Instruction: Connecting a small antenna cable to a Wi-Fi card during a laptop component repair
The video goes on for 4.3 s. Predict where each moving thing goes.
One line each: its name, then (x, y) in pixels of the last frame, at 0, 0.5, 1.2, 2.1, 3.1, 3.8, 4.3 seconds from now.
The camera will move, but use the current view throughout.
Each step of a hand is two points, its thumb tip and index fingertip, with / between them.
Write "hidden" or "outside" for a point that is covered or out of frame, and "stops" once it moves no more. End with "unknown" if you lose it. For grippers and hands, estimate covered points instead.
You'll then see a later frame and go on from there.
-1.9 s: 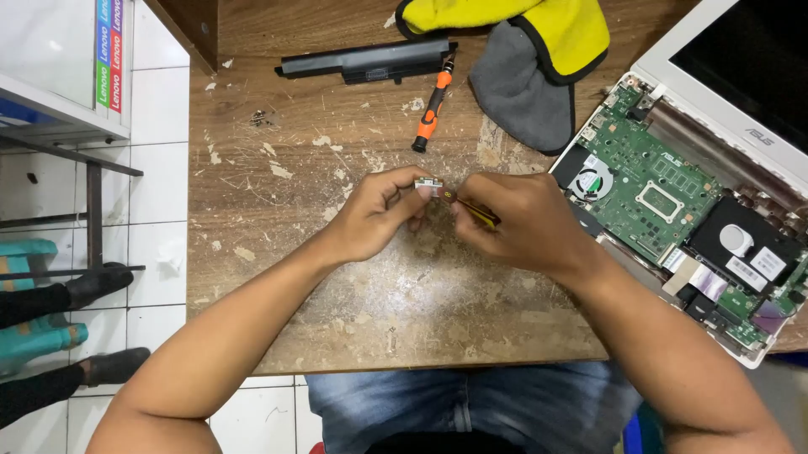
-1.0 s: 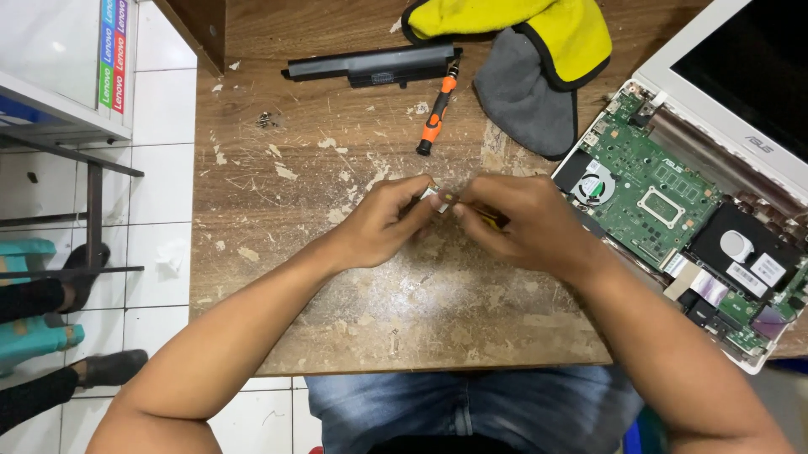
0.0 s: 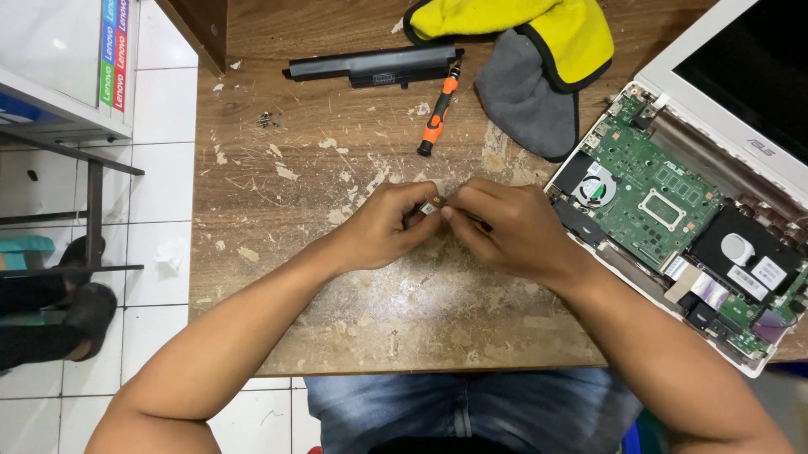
yellow utility knife: (480, 221) (489, 206) (493, 211) (497, 219) (498, 222) (484, 225) (501, 200)
left hand: (446, 219)/(439, 219) (446, 223)/(442, 226) (442, 205)/(464, 191) (454, 227)/(439, 233) (451, 221)/(433, 231) (450, 226)/(445, 233) (446, 206)/(449, 211)
right hand: (449, 210)/(451, 216) (463, 189)/(465, 196) (458, 193)/(458, 199) (468, 210)/(478, 216) (473, 218)/(473, 220) (457, 217)/(457, 221) (465, 187)/(468, 190)

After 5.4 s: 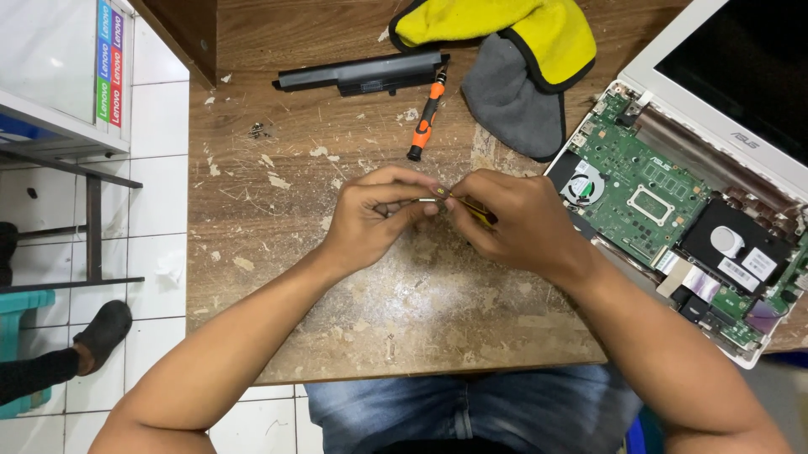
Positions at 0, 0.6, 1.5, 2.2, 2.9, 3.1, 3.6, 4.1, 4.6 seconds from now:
small Wi-Fi card with white label: (428, 199) (418, 188) (424, 198) (431, 209) (428, 201) (429, 199) (422, 195) (428, 199) (418, 183)
left hand: (435, 209)/(439, 191) (422, 196)/(423, 183) (431, 209)/(435, 208) (438, 215)/(434, 216) (438, 211)/(439, 204) (436, 210)/(439, 201) (430, 206)/(434, 205) (437, 212)/(439, 217) (422, 188)/(431, 192)

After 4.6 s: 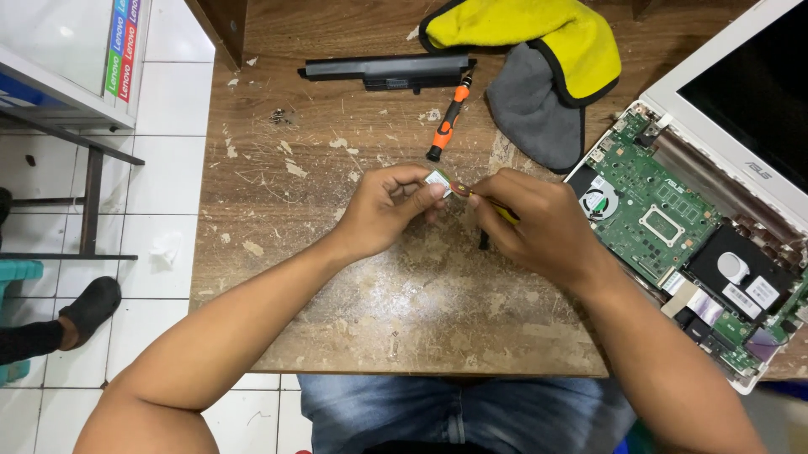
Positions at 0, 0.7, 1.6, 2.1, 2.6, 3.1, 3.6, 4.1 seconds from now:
small Wi-Fi card with white label: (438, 183) (441, 188) (451, 207) (443, 202) (445, 197) (446, 197) (446, 199) (448, 205)
left hand: (442, 188)/(450, 192) (446, 201)/(447, 208) (460, 219)/(455, 224) (456, 219)/(451, 220) (452, 212)/(450, 215) (455, 212)/(451, 217) stops

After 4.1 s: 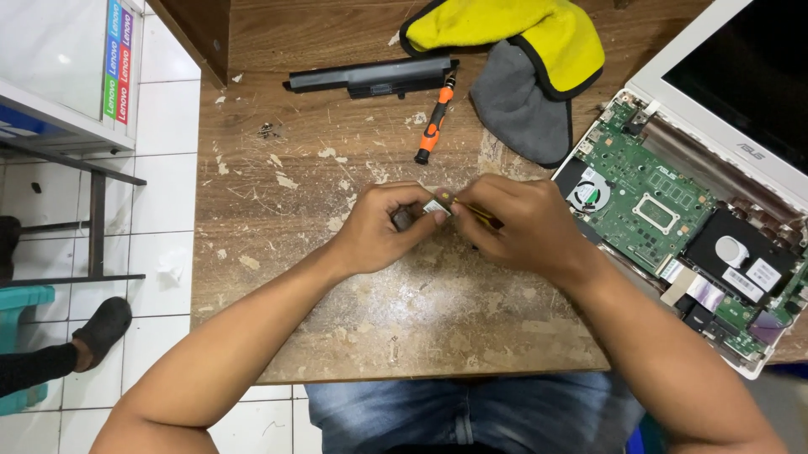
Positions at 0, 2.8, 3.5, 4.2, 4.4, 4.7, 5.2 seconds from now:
small Wi-Fi card with white label: (437, 207) (416, 213) (419, 214) (445, 232) (468, 213) (460, 204) (454, 196)
yellow utility knife: (482, 216) (442, 203) (466, 200) (481, 189) (493, 180) (500, 180) (510, 178)
left hand: (445, 219)/(443, 219) outside (430, 239)/(395, 194) (449, 242)/(454, 225) (478, 224)/(476, 212) (473, 209)/(474, 190) (455, 175)/(473, 181)
right hand: (457, 205)/(461, 209) (444, 209)/(451, 212) (456, 202)/(465, 195) (466, 186)/(476, 184) (473, 171)/(479, 170) (470, 167)/(467, 162) (471, 163)/(498, 186)

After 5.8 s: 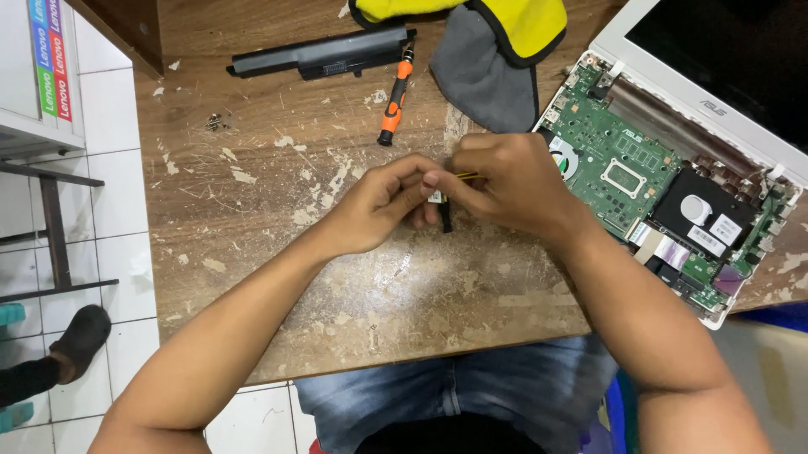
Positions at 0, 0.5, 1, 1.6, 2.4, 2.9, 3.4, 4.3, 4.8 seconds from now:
small Wi-Fi card with white label: (436, 194) (438, 203) (438, 196) (429, 187) (421, 177) stops
yellow utility knife: (470, 175) (467, 185) (474, 175) (493, 152) (489, 228) stops
left hand: (428, 186)/(452, 183) (429, 195)/(452, 195) (431, 193)/(451, 192) (424, 184)/(442, 183) (417, 177)/(431, 174) (418, 177)/(432, 171) (417, 174)/(432, 168) (419, 178)/(433, 171) (420, 180)/(431, 175)
right hand: (426, 176)/(459, 189) (426, 185)/(458, 196) (432, 177)/(477, 189) (449, 140)/(463, 152) (444, 244)/(441, 190) (460, 254)/(440, 198) (439, 229)/(432, 218) (469, 211)/(457, 196) (458, 210)/(455, 203)

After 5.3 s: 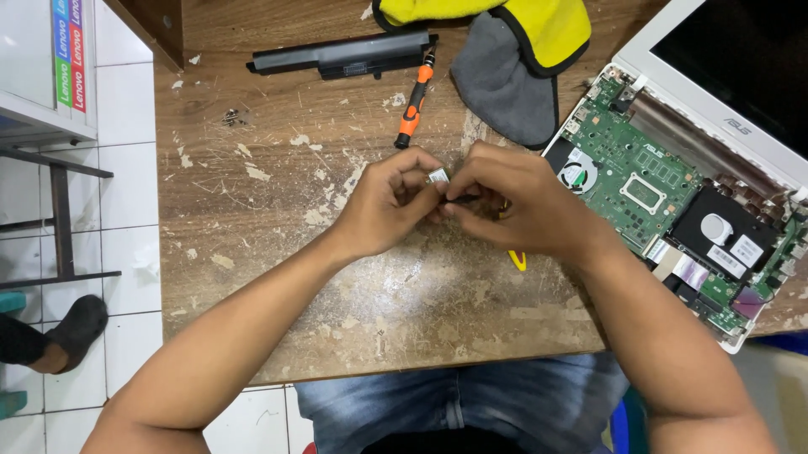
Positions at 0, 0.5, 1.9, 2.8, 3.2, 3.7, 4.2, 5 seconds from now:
small Wi-Fi card with white label: (439, 178) (443, 189) (449, 200) (445, 198) stops
small black stick-shaped tool: (465, 199) (490, 153) (478, 172) (469, 171) stops
left hand: (441, 189)/(452, 176) (446, 193)/(452, 194) (453, 206)/(450, 209) (456, 204)/(447, 204) stops
right hand: (447, 206)/(445, 197) (464, 160)/(462, 156) (454, 179)/(449, 176) (447, 179)/(443, 176) (440, 180)/(435, 175) (442, 181)/(438, 177) stops

